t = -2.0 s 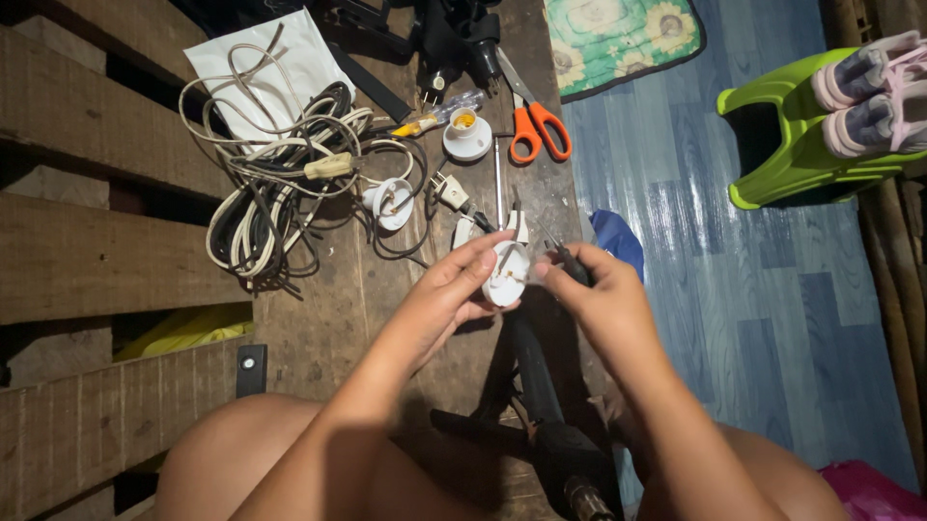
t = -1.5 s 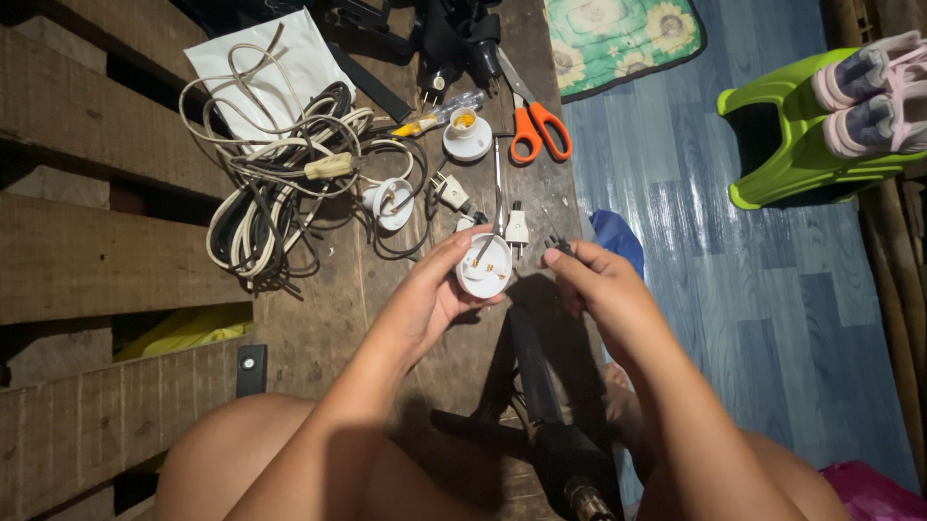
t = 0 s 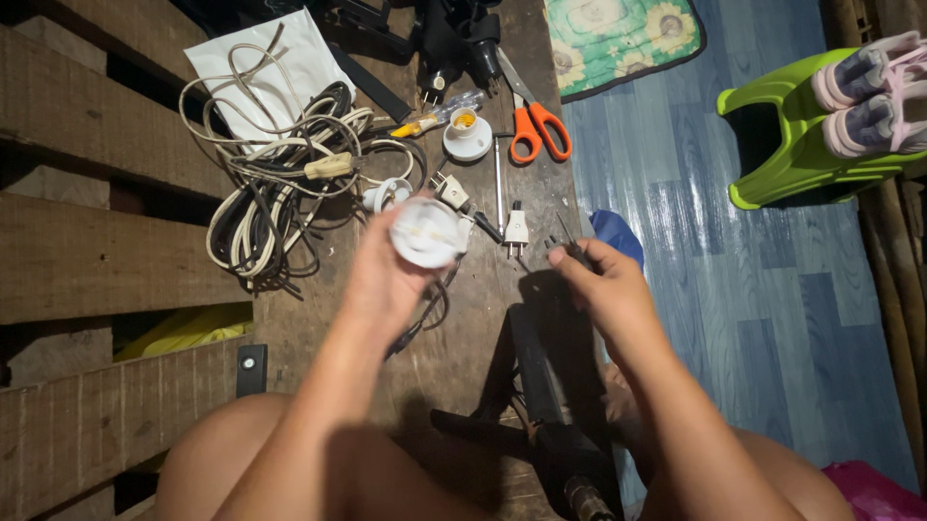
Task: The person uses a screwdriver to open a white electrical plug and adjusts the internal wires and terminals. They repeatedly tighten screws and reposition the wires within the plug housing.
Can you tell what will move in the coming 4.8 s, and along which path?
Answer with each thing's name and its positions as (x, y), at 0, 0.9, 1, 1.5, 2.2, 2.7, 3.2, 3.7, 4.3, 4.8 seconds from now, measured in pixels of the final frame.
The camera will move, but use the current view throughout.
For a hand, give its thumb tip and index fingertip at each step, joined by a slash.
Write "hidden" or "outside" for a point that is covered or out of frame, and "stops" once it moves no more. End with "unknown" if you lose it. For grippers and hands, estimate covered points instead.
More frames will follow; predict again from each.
white round lamp socket: (427, 233) (450, 256) (464, 267) (427, 246) (386, 227) (372, 227) (420, 254) (473, 281) (466, 281) (464, 281)
black-handled screwdriver: (575, 249) (550, 267) (545, 240) (552, 217) (516, 267) (483, 268) (506, 255) (549, 270) (540, 280) (533, 276)
short dark wire piece: hidden (456, 235) (484, 241) (536, 217) hidden hidden hidden hidden hidden hidden
left hand: (396, 210)/(431, 199) (436, 222)/(468, 220) (450, 231)/(482, 232) (413, 215)/(441, 216) (350, 193)/(397, 198) (338, 194)/(383, 192) (431, 234)/(440, 223) (509, 290)/(513, 278) (488, 262)/(492, 261) (491, 265)/(492, 265)
right hand: (553, 257)/(554, 265) (525, 271)/(533, 259) (523, 249)/(521, 243) (524, 224)/(530, 240) (492, 283)/(503, 278) (483, 284)/(478, 268) (485, 265)/(486, 258) (522, 282)/(531, 296) (538, 287)/(541, 277) (535, 290)/(534, 271)

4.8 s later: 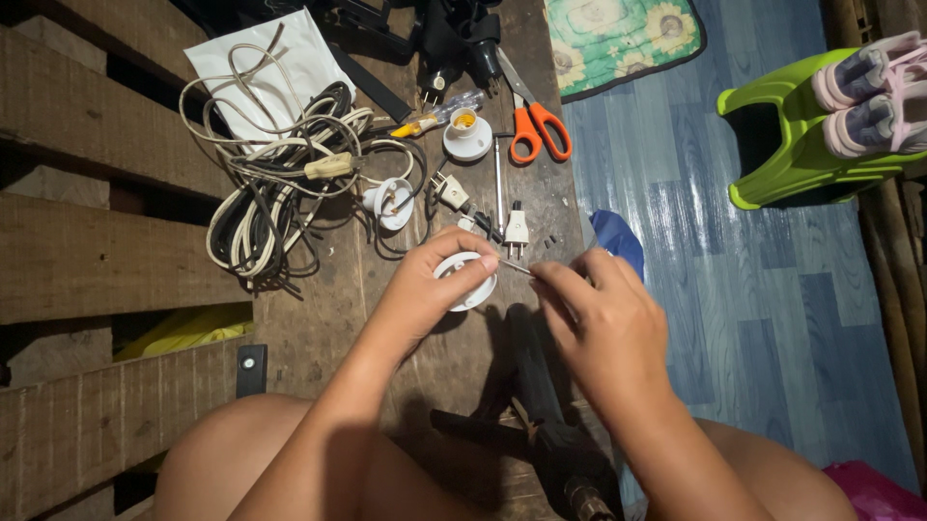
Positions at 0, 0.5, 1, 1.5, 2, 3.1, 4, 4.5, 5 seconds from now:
white round lamp socket: (465, 281) (470, 282) (441, 267) (386, 246) (350, 230) (446, 265) (450, 270) (452, 273) (452, 281)
black-handled screwdriver: (535, 275) (539, 282) (548, 283) (505, 282) (476, 277) (562, 273) (556, 269) (559, 256) (554, 253)
short dark wire piece: hidden hidden hidden hidden (453, 282) (503, 258) stops
left hand: (492, 265)/(494, 264) (500, 271)/(501, 265) (466, 243)/(464, 243) (366, 200)/(394, 212) (307, 194)/(351, 195) (436, 216)/(470, 232) (447, 221)/(480, 242) (447, 223)/(477, 242) (477, 260)/(482, 259)
right hand: (536, 290)/(536, 270) (540, 286)/(539, 288) (547, 288)/(549, 282) (489, 296)/(495, 283) (470, 297)/(470, 289) (556, 278)/(551, 252) (556, 280)/(547, 255) (558, 267)/(543, 242) (548, 259)/(540, 238)

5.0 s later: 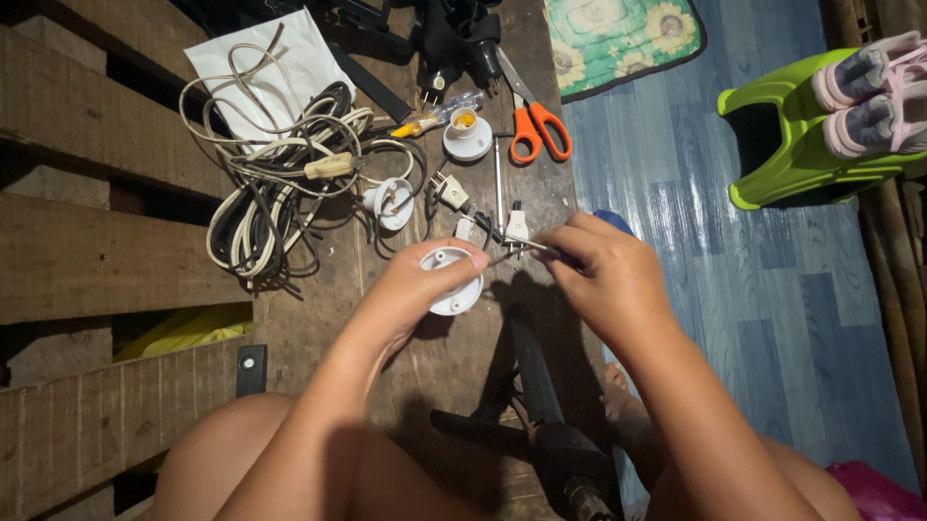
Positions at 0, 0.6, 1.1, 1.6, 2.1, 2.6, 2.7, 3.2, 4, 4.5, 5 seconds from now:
white round lamp socket: (452, 281) (387, 239) (393, 241) (434, 267) (448, 275) (453, 280) (451, 274) (463, 271) (454, 256) stops
black-handled screwdriver: (553, 252) (512, 264) (512, 262) (546, 206) (541, 193) (536, 202) (538, 199) (548, 202) (503, 243) (479, 254) (479, 251)
short dark wire piece: (503, 258) (420, 186) (423, 185) (487, 225) (490, 238) (494, 245) (491, 241) (502, 240) (501, 211) (491, 212) (484, 208)
left hand: (477, 259)/(481, 258) (394, 203)/(398, 200) (395, 204)/(402, 200) (445, 233)/(453, 233) (465, 248)/(475, 248) (475, 260)/(491, 237) (473, 253)/(487, 234) (482, 258)/(489, 240) (462, 249)/(471, 218) (456, 244)/(466, 218) (452, 244)/(457, 218)
right hand: (547, 259)/(539, 237) (518, 277)/(514, 260) (519, 274)/(525, 262) (526, 221)/(517, 220) (511, 210)/(512, 212) (505, 214)/(509, 218) (508, 213)/(513, 217) (517, 208)/(518, 214) (481, 259)/(493, 249) (461, 270)/(471, 253) (461, 263)/(474, 250)

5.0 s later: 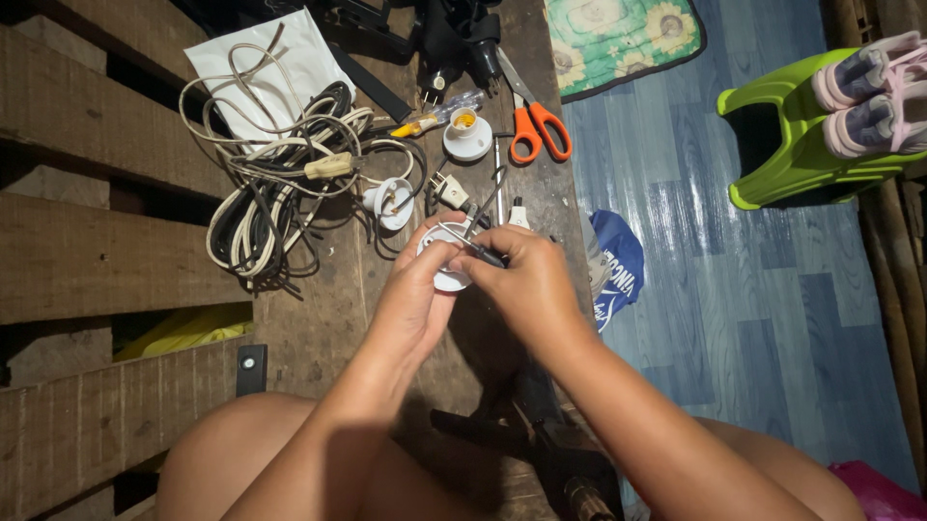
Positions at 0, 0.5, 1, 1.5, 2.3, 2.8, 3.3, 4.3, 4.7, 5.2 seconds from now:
white round lamp socket: (448, 256) (449, 259) (448, 256) (475, 262) (451, 255) (451, 256) (450, 254) (457, 262) (443, 252) (419, 246)
black-handled screwdriver: (479, 250) (481, 246) (507, 242) (511, 292) (524, 224) (521, 202) (522, 205) (513, 200) (534, 220) (512, 252)
short dark wire piece: (484, 207) (471, 221) (467, 220) (475, 213) (488, 201) (476, 224) (474, 227) (484, 227) (470, 220) (445, 203)
left hand: (452, 243)/(457, 217) (455, 247)/(456, 221) (449, 245)/(453, 218) (483, 269)/(492, 242) (454, 243)/(458, 219) (454, 235)/(460, 219) (452, 232)/(455, 217) (467, 243)/(474, 225) (453, 232)/(458, 215) (434, 231)/(436, 214)
right hand: (462, 262)/(474, 249) (457, 264)/(472, 254) (491, 252)/(503, 244) (511, 251)/(494, 263) (514, 222)/(498, 215) (500, 199)/(495, 202) (504, 202)/(496, 205) (491, 201)/(497, 217) (512, 229)/(507, 226) (490, 267)/(501, 252)

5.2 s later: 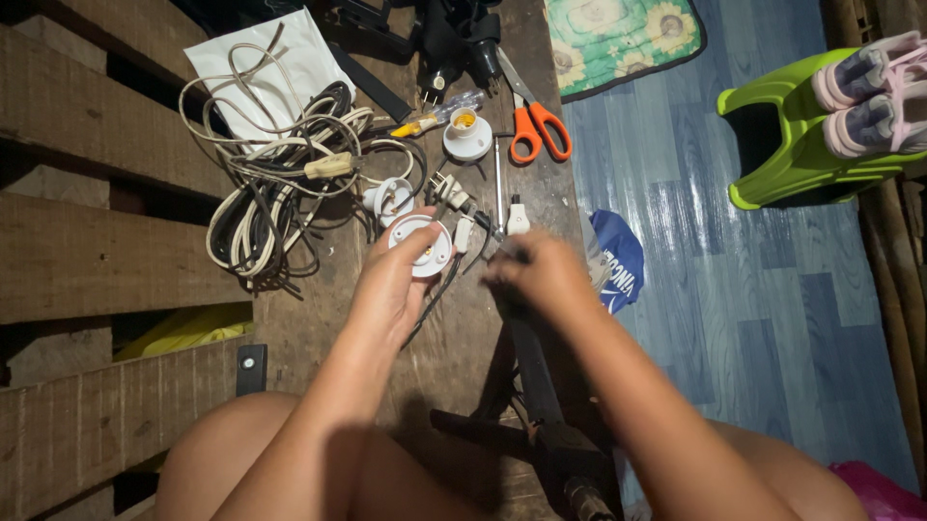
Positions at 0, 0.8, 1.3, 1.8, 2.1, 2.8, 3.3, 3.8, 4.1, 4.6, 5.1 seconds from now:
white round lamp socket: (420, 246) (436, 236) (446, 238) (447, 240) (448, 238) (450, 244) (442, 238) (437, 241) (435, 241) (431, 238) (437, 222)
short dark wire piece: (446, 203) (486, 233) (477, 232) (475, 237) (474, 235) (471, 233) (471, 238) (475, 248) (473, 248) (470, 248) (467, 235)
left hand: (435, 231)/(437, 213) (405, 197)/(455, 203) (409, 200)/(460, 202) (410, 201)/(461, 203) (410, 200)/(460, 203) (421, 204)/(469, 210) (428, 210)/(455, 202) (465, 242)/(451, 214) (458, 238)/(447, 213) (441, 219)/(444, 210) (388, 198)/(433, 188)
right hand: (491, 267)/(502, 252) (510, 253)/(521, 244) (497, 251)/(506, 244) (488, 250)/(499, 245) (492, 251)/(493, 239) (503, 257)/(495, 245) (492, 257)/(500, 246) (491, 264)/(495, 252) (486, 265)/(498, 275) (485, 266)/(486, 260) (481, 258)/(487, 255)

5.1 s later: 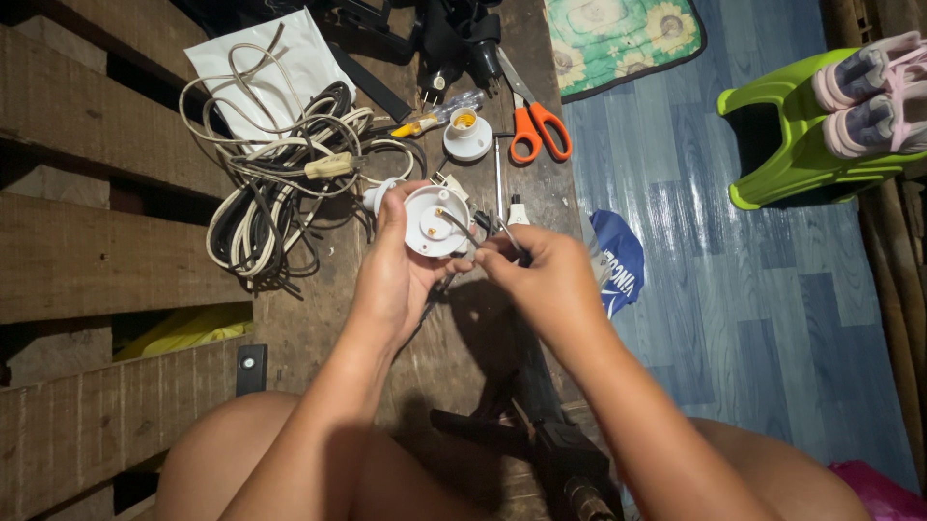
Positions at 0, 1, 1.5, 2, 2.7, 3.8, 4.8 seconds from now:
white round lamp socket: (436, 221) (411, 212) (426, 228) (453, 242) (457, 242) (462, 244) (481, 254)
black-handled screwdriver: (517, 247) (518, 257) (512, 266) (488, 237) (476, 236) (472, 240) (500, 235)
short dark wire piece: (466, 234) (450, 245) (456, 266) (476, 258) (474, 261) hidden (506, 293)
left hand: (387, 197)/(433, 188) (447, 239)/(435, 198) (452, 257)/(445, 209) (472, 276)/(470, 218) (474, 278)/(470, 217) (488, 276)/(477, 220) (504, 293)/(502, 225)
right hand: (481, 258)/(486, 255) (504, 265)/(511, 256) (499, 276)/(508, 267) (475, 247)/(480, 232) (478, 249)/(477, 230) (489, 258)/(492, 237) (508, 257)/(506, 235)

